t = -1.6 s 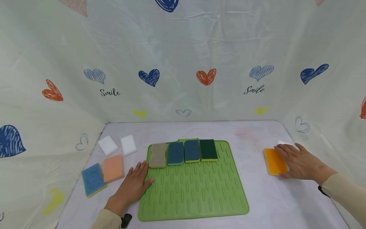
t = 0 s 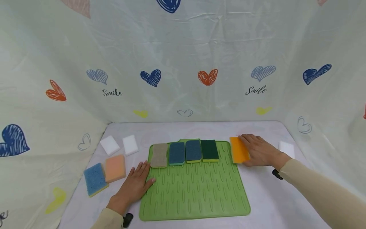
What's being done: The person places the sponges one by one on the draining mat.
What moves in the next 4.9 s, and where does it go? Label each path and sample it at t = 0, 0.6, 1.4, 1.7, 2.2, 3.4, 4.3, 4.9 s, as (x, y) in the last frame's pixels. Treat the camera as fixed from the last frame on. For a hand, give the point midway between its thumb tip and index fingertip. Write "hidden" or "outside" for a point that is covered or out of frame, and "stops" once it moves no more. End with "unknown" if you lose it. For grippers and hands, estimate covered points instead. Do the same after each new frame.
orange sponge: (240, 149) (229, 151) (226, 151) stops
right hand: (240, 150) (229, 150) (226, 152) (226, 152) (226, 152) (274, 144) (291, 153) (290, 153)

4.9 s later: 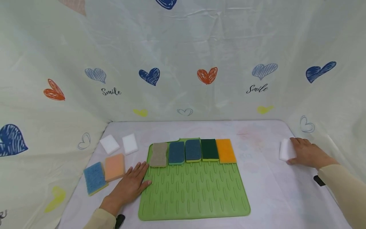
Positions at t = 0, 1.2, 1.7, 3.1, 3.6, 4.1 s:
white foam sponge: (288, 149) (256, 139) (240, 137) (162, 182) (155, 192) (155, 192)
right hand: (292, 153) (259, 141) (242, 138) (160, 183) (152, 193) (152, 193)

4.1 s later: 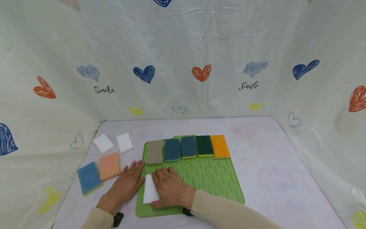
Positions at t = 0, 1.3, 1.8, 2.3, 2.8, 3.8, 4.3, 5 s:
left hand: (141, 171) (141, 172) (140, 172) (141, 172) (140, 172) (137, 173) (109, 163) (106, 167)
right hand: (149, 190) (151, 180) (192, 157) (234, 163) (230, 165) stops

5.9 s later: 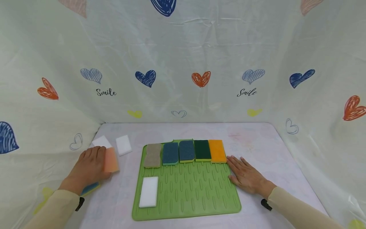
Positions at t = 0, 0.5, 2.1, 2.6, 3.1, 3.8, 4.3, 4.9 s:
peach sponge: (110, 160) (120, 157) (172, 186) stops
light blue and yellow sponge: (90, 188) (90, 188) (90, 188) (90, 188) (90, 188) (90, 188) (90, 188) (90, 179)
left hand: (103, 162) (114, 158) (170, 187) (171, 189) (170, 190) (168, 183) (114, 166) (79, 179)

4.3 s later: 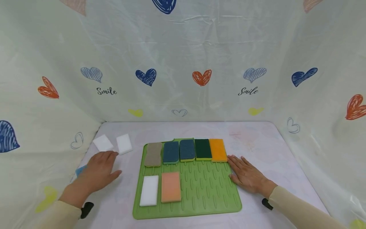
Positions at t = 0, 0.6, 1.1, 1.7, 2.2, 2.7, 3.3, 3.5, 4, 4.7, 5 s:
light blue and yellow sponge: (81, 171) (90, 178) (90, 177) (91, 177) (97, 162) (117, 152) (139, 151) (151, 155) (179, 169) (193, 183) (191, 185)
left hand: (115, 165) (80, 178) (79, 180) (82, 180) (88, 164) (108, 155) (134, 153) (146, 157) (177, 170) (192, 184) (190, 187)

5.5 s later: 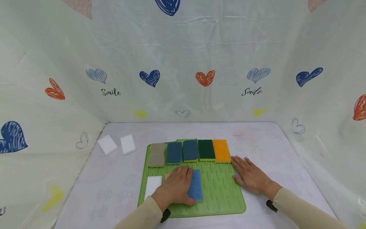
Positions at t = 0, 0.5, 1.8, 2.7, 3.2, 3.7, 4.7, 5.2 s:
white foam sponge: (128, 144) (128, 144) (128, 144) (130, 142) (130, 143) (132, 138) (170, 142) (199, 157)
left hand: (193, 187) (190, 183) (124, 143) (123, 143) (123, 145) (124, 140) (163, 143) (194, 157)

